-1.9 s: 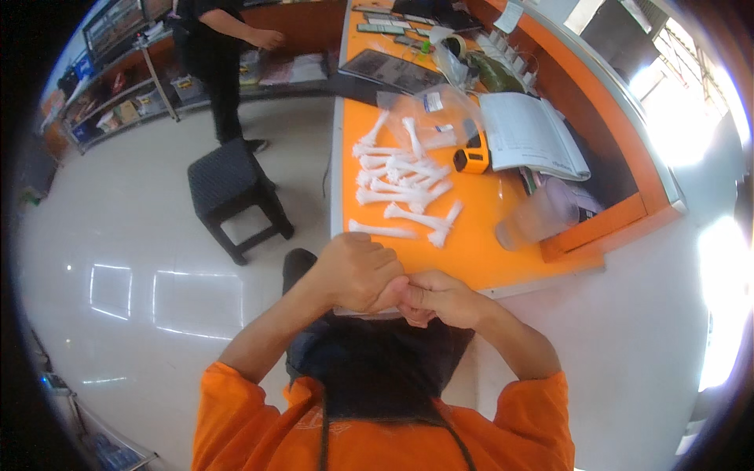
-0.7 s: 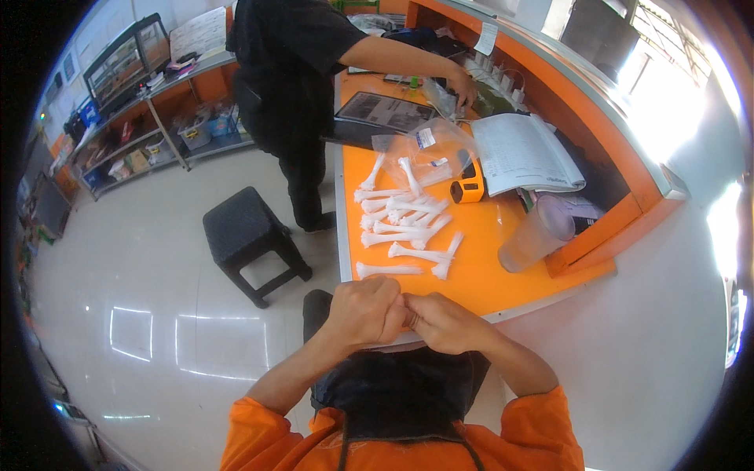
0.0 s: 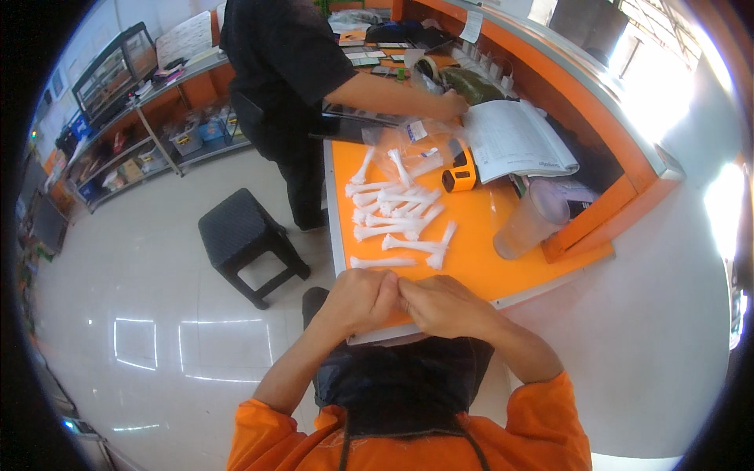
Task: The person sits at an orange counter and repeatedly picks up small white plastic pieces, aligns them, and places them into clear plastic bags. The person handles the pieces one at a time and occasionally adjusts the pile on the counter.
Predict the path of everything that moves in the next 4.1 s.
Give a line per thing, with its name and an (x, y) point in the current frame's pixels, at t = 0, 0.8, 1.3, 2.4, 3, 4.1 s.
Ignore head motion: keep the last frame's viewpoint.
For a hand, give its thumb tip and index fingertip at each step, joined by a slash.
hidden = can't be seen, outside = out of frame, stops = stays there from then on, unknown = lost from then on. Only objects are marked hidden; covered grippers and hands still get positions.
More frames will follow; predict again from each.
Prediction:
left hand: (392, 276)/(385, 290) (384, 254)/(386, 273) (373, 244)/(403, 259) (386, 261)/(390, 280) (374, 264)/(379, 285) (370, 269)/(376, 289)
right hand: (404, 300)/(409, 297) (403, 283)/(404, 275) (396, 292)/(400, 288) (403, 289)/(404, 281) (399, 285)/(396, 281) (452, 86)/(454, 90)

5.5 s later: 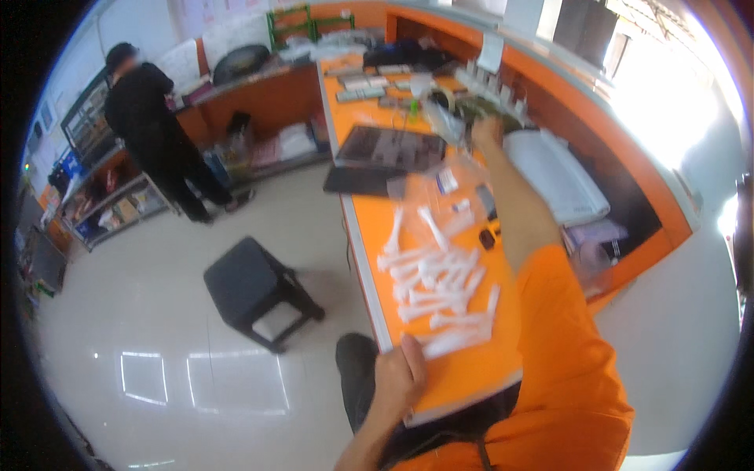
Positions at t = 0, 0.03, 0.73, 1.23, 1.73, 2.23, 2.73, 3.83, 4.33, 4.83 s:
bunch of white zip ties: (445, 344) (444, 343) (429, 315) (454, 328) (457, 322) (460, 328) (466, 340) (486, 364) (485, 367) (473, 369)
left hand: (415, 338)/(419, 358) (413, 338)/(416, 360) (392, 320)/(414, 344) (419, 332)/(428, 333) (421, 327)/(433, 327) (419, 338)/(440, 356) (432, 342)/(454, 355) (459, 357)/(450, 362) (453, 356)/(455, 376) (456, 356)/(453, 380)
right hand: (479, 116)/(485, 121) (476, 112)/(482, 117) (452, 366)/(452, 357) (445, 369)/(445, 361) (447, 356)/(449, 350) (446, 357)/(447, 351) (454, 367)/(451, 356) (479, 362)/(472, 362) (475, 369)/(468, 370) (480, 366)/(460, 376)

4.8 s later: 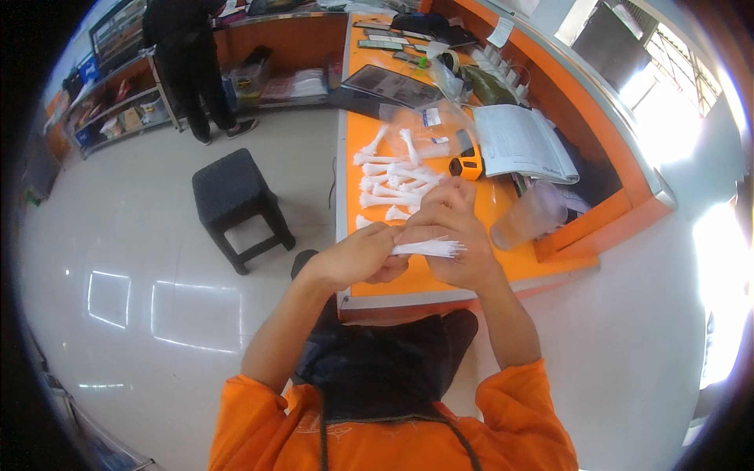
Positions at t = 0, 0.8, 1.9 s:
bunch of white zip ties: (418, 248) (409, 257) (422, 205)
left hand: (405, 235)/(398, 262) (409, 254)/(388, 277) (376, 191)/(402, 179)
right hand: (425, 247)/(403, 239) (412, 265)/(396, 261) (409, 214)/(403, 205)

